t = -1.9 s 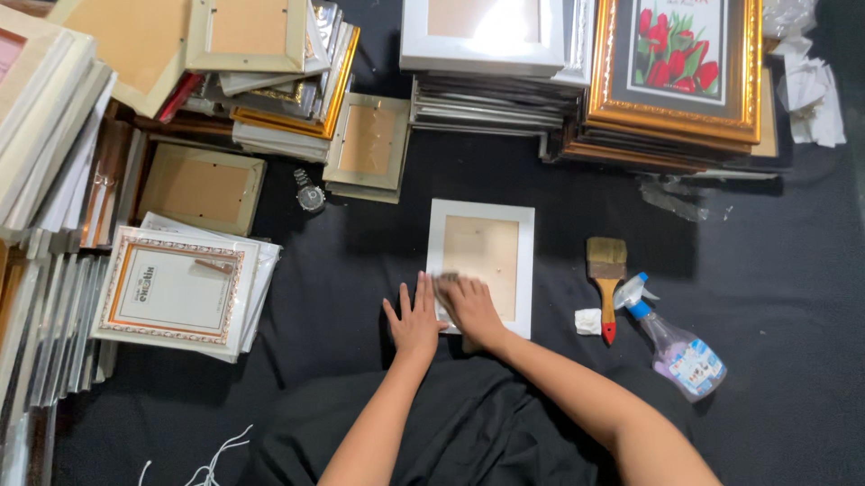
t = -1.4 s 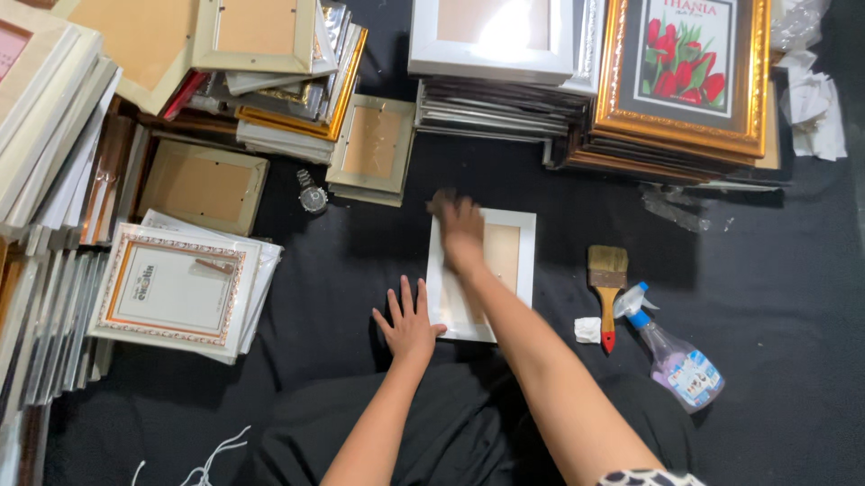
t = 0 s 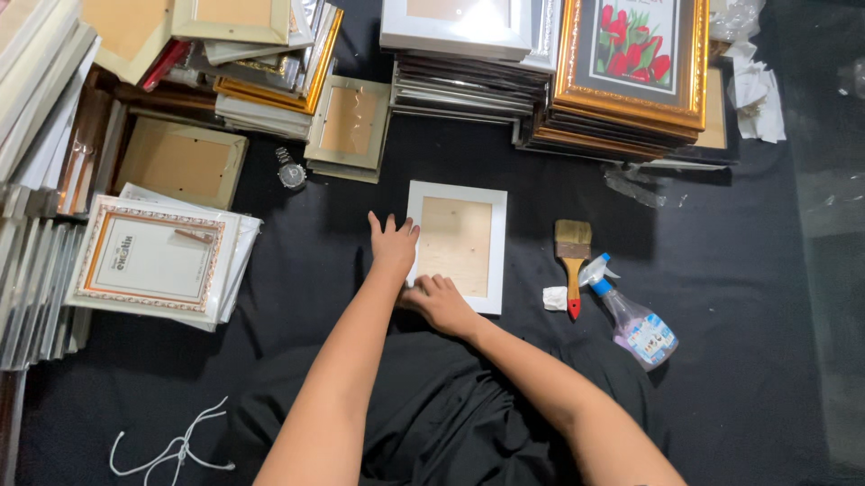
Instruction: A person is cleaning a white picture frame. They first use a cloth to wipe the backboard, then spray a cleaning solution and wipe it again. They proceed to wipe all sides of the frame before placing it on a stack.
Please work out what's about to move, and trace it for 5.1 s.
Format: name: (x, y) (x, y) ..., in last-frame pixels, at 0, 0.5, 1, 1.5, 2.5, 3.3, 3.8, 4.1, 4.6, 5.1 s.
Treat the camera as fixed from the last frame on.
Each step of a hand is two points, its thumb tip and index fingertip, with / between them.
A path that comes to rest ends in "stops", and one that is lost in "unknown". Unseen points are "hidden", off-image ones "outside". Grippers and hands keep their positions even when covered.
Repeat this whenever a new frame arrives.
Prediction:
grey-brown wiping cloth: (409, 297) (447, 293) (434, 262) (414, 225) (402, 184) (475, 279) (461, 267) (471, 198) (438, 250) (416, 260)
left hand: (403, 242)/(418, 228) (405, 244)/(417, 227) (409, 298)/(414, 227) (396, 269)/(400, 228) (402, 269)/(407, 251) (401, 267)/(412, 238) (401, 293)/(411, 239) (405, 301)/(412, 237) (410, 298)/(414, 234) (409, 295)/(391, 225)
right hand: (411, 305)/(407, 296) (448, 307)/(445, 299) (430, 267)/(422, 262) (415, 231)/(404, 228) (395, 191)/(401, 183) (475, 290)/(466, 277) (451, 297)/(459, 250) (474, 203)/(476, 189) (437, 259)/(428, 246) (415, 275)/(405, 258)

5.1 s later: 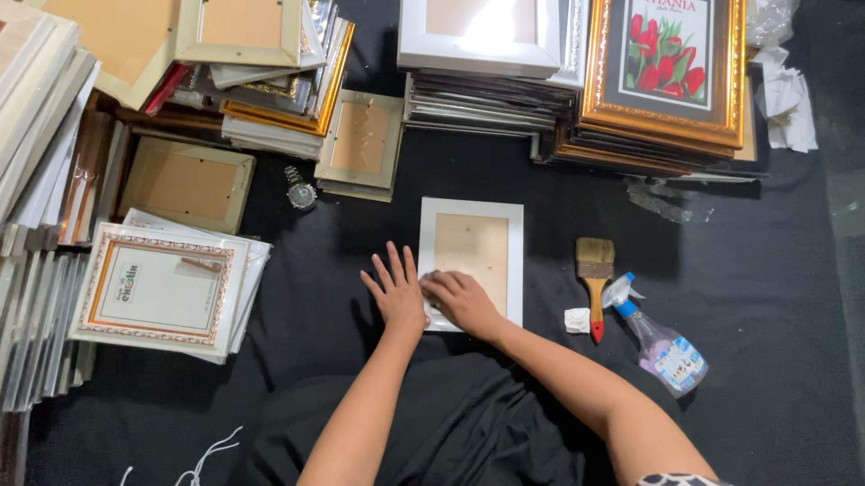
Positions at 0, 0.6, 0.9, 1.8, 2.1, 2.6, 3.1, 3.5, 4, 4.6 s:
white picture frame: (470, 266) (470, 266) (470, 266) (470, 266) (470, 266) (470, 266) (467, 268) (477, 267) (481, 274) (490, 301)
grey-brown wiping cloth: (431, 285) (428, 303) (426, 301) (504, 226) (428, 216) (461, 287) (506, 294) (519, 289) (541, 284) (576, 280)
left hand: (425, 321)/(406, 250) (412, 292)/(415, 248) (417, 285)/(425, 254) (420, 287)/(425, 256) (418, 286)/(424, 256) (416, 288)/(424, 257) (446, 306)/(415, 251) (431, 234)/(425, 237) (428, 252)/(431, 239) (420, 250)/(427, 272)
right hand: (431, 300)/(420, 283) (429, 318)/(419, 299) (423, 316)/(416, 294) (507, 243)/(510, 214) (423, 224)/(416, 213) (464, 291)/(450, 283) (504, 310)/(512, 280) (513, 295)/(526, 279) (524, 279)/(533, 263) (573, 283)/(581, 262)

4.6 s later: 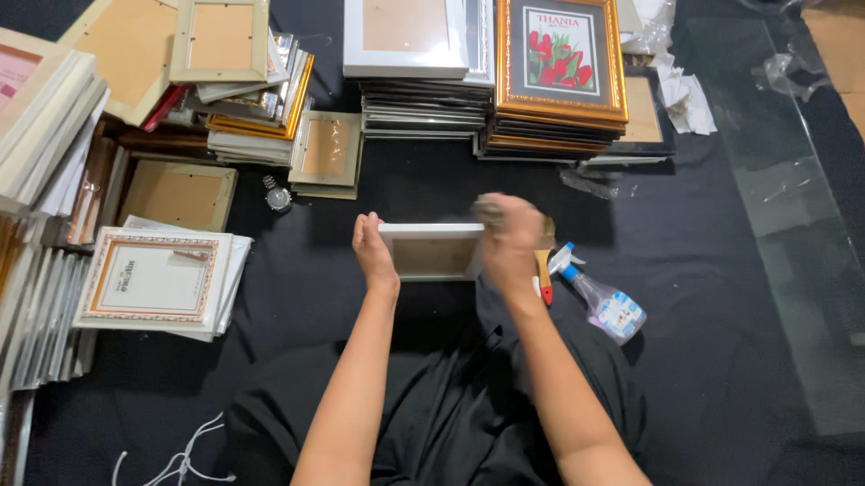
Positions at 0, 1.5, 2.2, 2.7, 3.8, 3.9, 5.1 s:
white picture frame: (432, 251) (437, 250) (447, 252) (443, 251) (472, 246) (458, 249) (429, 250)
grey-brown wiping cloth: (488, 213) (422, 225) (372, 224) (402, 223) (425, 234) (406, 235) (408, 226)
left hand: (371, 213)/(378, 233) (362, 223)/(381, 226) (365, 222)/(385, 229) (364, 218)/(377, 214) (394, 216)/(404, 215) (381, 217)/(411, 220) (348, 226)/(364, 244)
right hand: (487, 217)/(489, 198) (418, 233)/(426, 217) (371, 230)/(378, 220) (403, 227)/(410, 218) (444, 228)/(424, 217) (414, 230)/(399, 219) (409, 233)/(416, 226)

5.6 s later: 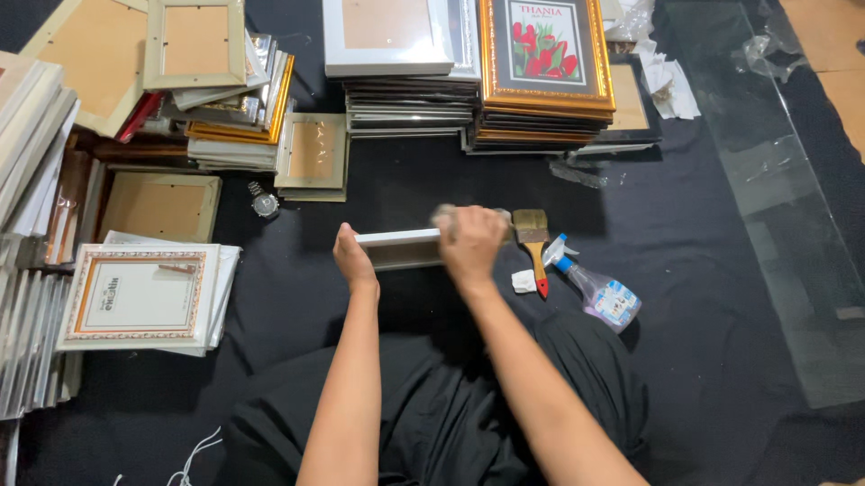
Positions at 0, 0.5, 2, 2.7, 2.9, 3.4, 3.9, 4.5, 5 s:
white picture frame: (422, 248) (428, 250) (423, 244) (438, 244) (431, 246) (438, 246) (432, 249) (472, 234) (434, 241)
grey-brown wiping cloth: (446, 219) (485, 234) (447, 217) (373, 224) (391, 235) (364, 230) (485, 236) (427, 221) (440, 226)
left hand: (341, 225)/(357, 243) (344, 224)/(358, 242) (348, 222)/(374, 233) (351, 226)/(363, 223) (356, 226)/(376, 226) (352, 224)/(371, 221) (364, 225)/(367, 223) (406, 198)/(414, 219) (354, 220)/(364, 238)
right hand: (436, 223)/(445, 219) (476, 238)/(482, 217) (448, 222)/(457, 209) (377, 227)/(386, 217) (401, 231)/(403, 221) (371, 234)/(375, 216) (478, 242)/(480, 221) (449, 221)/(430, 206) (458, 233)/(444, 215)

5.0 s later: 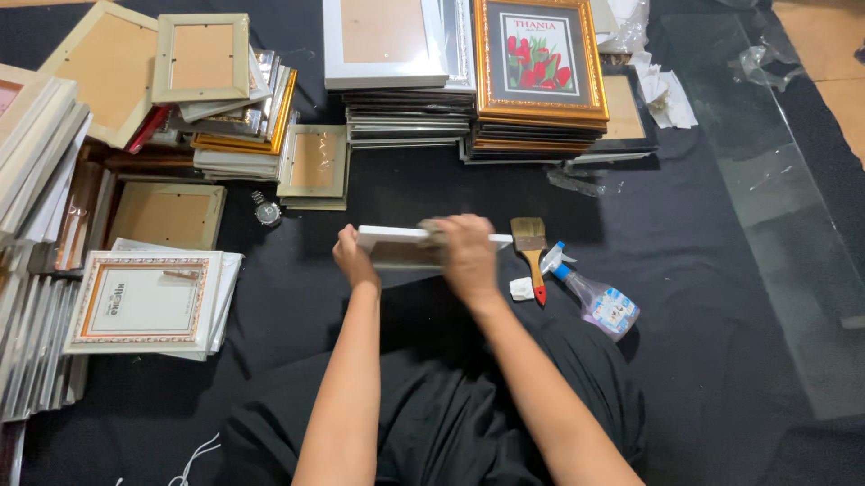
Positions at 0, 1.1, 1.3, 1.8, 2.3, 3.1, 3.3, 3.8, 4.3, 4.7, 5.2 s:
white picture frame: (430, 248) (423, 262) (419, 262) (415, 259) (419, 258) (427, 260) (421, 261) (427, 259) (424, 258) (423, 257) (441, 234)
grey-brown wiping cloth: (434, 234) (386, 250) (456, 243) (438, 242) (415, 221) (370, 243) (416, 243) (497, 231) (480, 272) (476, 284) (512, 225)
left hand: (351, 228)/(360, 246) (350, 249)/(361, 248) (349, 247)/(358, 249) (347, 248)/(358, 250) (347, 247)/(361, 249) (351, 246)/(365, 248) (351, 245)/(364, 248) (432, 229)/(429, 216) (482, 250)/(468, 244) (481, 251)/(466, 244) (437, 211)/(432, 206)
right hand: (451, 240)/(437, 222) (394, 254)/(393, 236) (452, 246)/(467, 235) (432, 247)/(443, 230) (416, 225)/(430, 222) (366, 247)/(368, 226) (417, 251)/(414, 234) (498, 244)/(508, 219) (496, 243)/(491, 242) (489, 252)/(492, 257) (498, 232)/(510, 210)

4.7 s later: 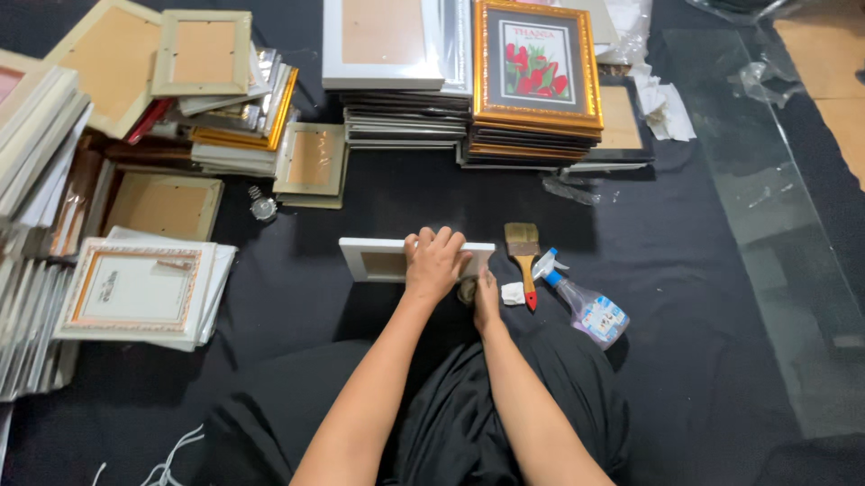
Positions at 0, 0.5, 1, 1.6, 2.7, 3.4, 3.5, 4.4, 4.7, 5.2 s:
white picture frame: (415, 259) (431, 236) (421, 245) (427, 241) (430, 246) (438, 232) (446, 234) (416, 253) stops
grey-brown wiping cloth: (468, 288) (503, 230) (442, 231) (396, 219) (445, 216) (481, 260) (462, 266) (455, 281) (483, 276) (483, 276)
spray bottle with blue nozzle: (591, 309) (591, 309) (591, 309) (591, 309) (591, 309) (591, 309) (591, 309) (591, 309) (591, 309) (556, 288)
left hand: (471, 255)/(457, 248) (427, 214)/(423, 209) (364, 233)/(379, 231) (368, 208)/(379, 187) (370, 208)/(382, 192) (379, 208)/(361, 206) (407, 225)/(395, 224) (365, 258)/(363, 254) (361, 260)/(356, 251) (362, 265)/(355, 252)
right hand: (481, 256)/(485, 262) (488, 236)/(500, 216) (441, 238)/(443, 221) (396, 230)/(396, 214) (448, 228)/(454, 214) (469, 261)/(480, 250) (458, 267)/(462, 262) (449, 286)/(452, 265) (498, 253)/(519, 238) (513, 266)/(521, 250)

